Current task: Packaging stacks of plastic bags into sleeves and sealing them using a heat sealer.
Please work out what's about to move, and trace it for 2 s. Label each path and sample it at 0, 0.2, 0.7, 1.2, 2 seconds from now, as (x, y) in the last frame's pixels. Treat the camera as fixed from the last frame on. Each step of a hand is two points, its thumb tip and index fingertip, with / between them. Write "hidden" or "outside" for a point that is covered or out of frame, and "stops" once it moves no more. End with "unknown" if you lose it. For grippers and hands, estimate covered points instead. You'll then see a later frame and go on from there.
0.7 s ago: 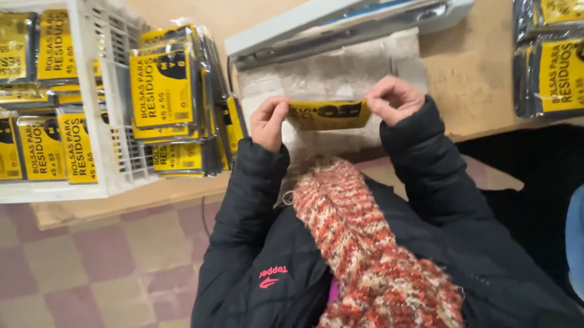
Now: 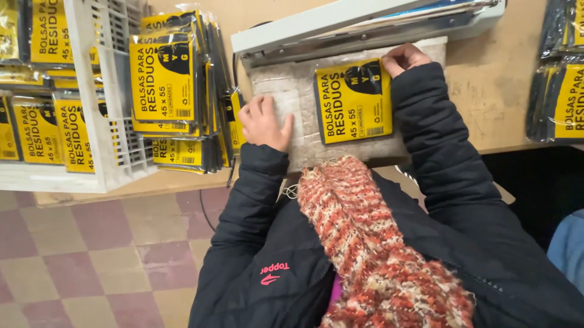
yellow-labelled pack of garbage bags: (354, 101) (324, 5) stops
grey and blue heat sealer: (370, 29) (370, 29) (370, 29) outside outside
left hand: (289, 117)/(271, 99) (300, 102)/(290, 94) outside outside outside
right hand: (383, 60)/(385, 60) (395, 57)/(403, 48) (390, 8)/(408, 8) outside outside

